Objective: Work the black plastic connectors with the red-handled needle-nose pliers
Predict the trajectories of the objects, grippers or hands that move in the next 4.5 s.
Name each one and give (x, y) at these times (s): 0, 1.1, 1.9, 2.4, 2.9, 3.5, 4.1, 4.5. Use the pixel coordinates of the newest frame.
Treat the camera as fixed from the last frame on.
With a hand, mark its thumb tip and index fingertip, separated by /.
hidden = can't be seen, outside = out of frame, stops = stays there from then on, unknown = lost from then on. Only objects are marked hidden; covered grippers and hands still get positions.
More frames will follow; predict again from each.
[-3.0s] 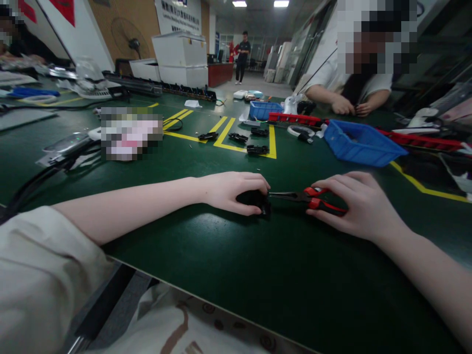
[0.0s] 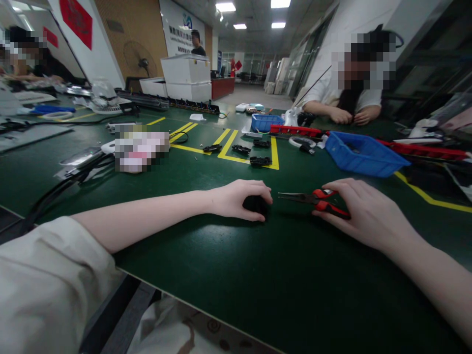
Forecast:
red-handled needle-nose pliers: (317, 200) (328, 198) (316, 206) (316, 203) (316, 200) (312, 205) (317, 208) (312, 208)
black plastic connector: (256, 205) (258, 202) (258, 202) (258, 196) (257, 192) (259, 204) stops
left hand: (262, 221)/(273, 208) (265, 220)/(280, 194) (266, 218)/(272, 202) (269, 212)/(269, 195) (266, 203)/(264, 187) (268, 227)/(271, 203) stops
right hand: (315, 211)/(323, 192) (319, 206)/(330, 194) (319, 220)/(321, 197) unknown

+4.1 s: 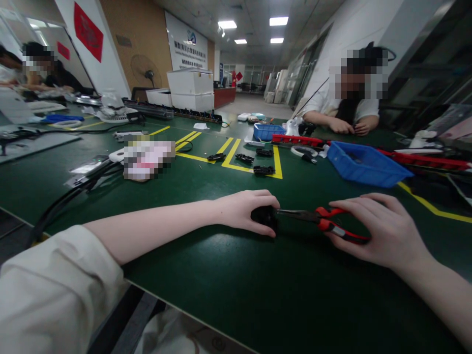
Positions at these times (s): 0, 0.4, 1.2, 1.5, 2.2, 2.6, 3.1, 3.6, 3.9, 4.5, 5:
red-handled needle-nose pliers: (322, 218) (317, 219) (313, 219) (314, 219) (313, 222) (317, 219) (320, 216) (316, 217) stops
left hand: (274, 238)/(279, 214) (274, 238)/(277, 214) (272, 238)/(276, 214) (272, 237)/(276, 215) (274, 236)/(276, 214) (274, 243)/(274, 211) (268, 224)/(270, 210) (266, 227)/(270, 213) (266, 226)/(270, 212) (268, 226)/(275, 212) (267, 225)/(276, 211)
right hand: (327, 226)/(327, 207) (326, 225)/(322, 208) (323, 227)/(319, 210) (323, 227)/(318, 210) (321, 230)/(317, 214) (323, 225)/(322, 208) (326, 224)/(328, 206) (323, 225)/(323, 207) (323, 226)/(323, 210) (321, 227)/(320, 213) (323, 228)/(323, 210)

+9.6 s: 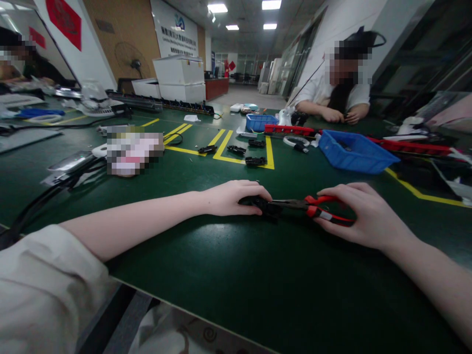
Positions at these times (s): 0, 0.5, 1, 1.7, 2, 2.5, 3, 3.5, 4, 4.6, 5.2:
red-handled needle-nose pliers: (310, 206) (309, 207) (309, 206) (307, 207) (309, 206) (309, 207) (305, 208) (306, 207) (305, 207) (302, 205) (299, 207)
black plastic connector: (263, 206) (263, 206) (261, 204) (263, 204) (264, 205) (265, 207) (257, 207) (255, 207) (253, 208) (253, 206) (253, 203)
left hand: (259, 213)/(270, 204) (259, 212)/(271, 205) (259, 214)/(269, 204) (259, 213)/(270, 203) (260, 211)/(270, 204) (253, 203)/(273, 200) (260, 220)/(273, 205) (260, 219)/(274, 204) (261, 227)/(273, 206) (261, 226)/(269, 204) (263, 222)/(268, 202)
right hand: (317, 215)/(316, 198) (317, 218)/(314, 201) (317, 219)/(316, 201) (314, 217)/(313, 199) (315, 217)/(316, 199) (315, 218)/(314, 198) (313, 217)/(310, 200) (313, 216)/(316, 198) (312, 216)/(314, 197) (307, 217)/(298, 196) (305, 219)/(295, 198)

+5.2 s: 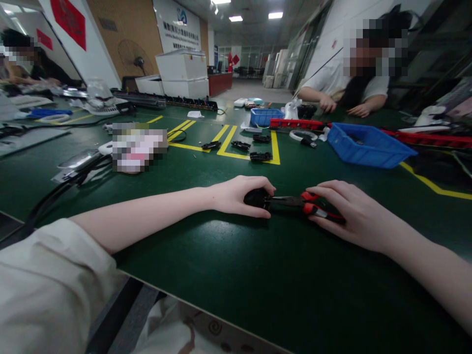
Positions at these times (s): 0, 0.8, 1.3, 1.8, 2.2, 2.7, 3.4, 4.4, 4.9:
right hand: (313, 216)/(302, 193) (312, 214)/(305, 193) (311, 215)/(306, 195) (311, 216)/(305, 198) (312, 215)/(307, 198) (317, 208)/(312, 187) (315, 212)/(306, 191) (319, 214)/(309, 196) (317, 212)/(309, 194)

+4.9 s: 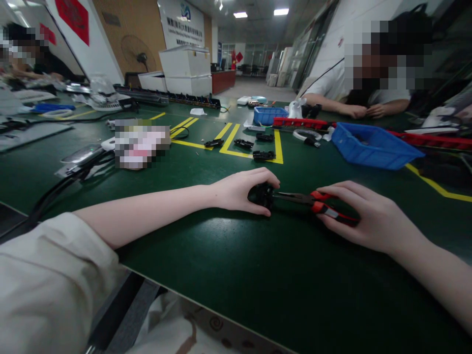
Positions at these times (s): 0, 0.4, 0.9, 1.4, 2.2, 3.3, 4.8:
left hand: (269, 216)/(278, 191) (268, 217)/(277, 197) (268, 219)/(276, 197) (268, 218)/(276, 195) (271, 222)/(272, 196) (270, 219)/(283, 184) (283, 218)/(283, 189)
right hand: (320, 212)/(313, 194) (317, 214)/(308, 195) (316, 216)/(311, 198) (316, 216)/(311, 200) (313, 213)/(310, 200) (315, 206)/(309, 182) (319, 200)/(315, 197)

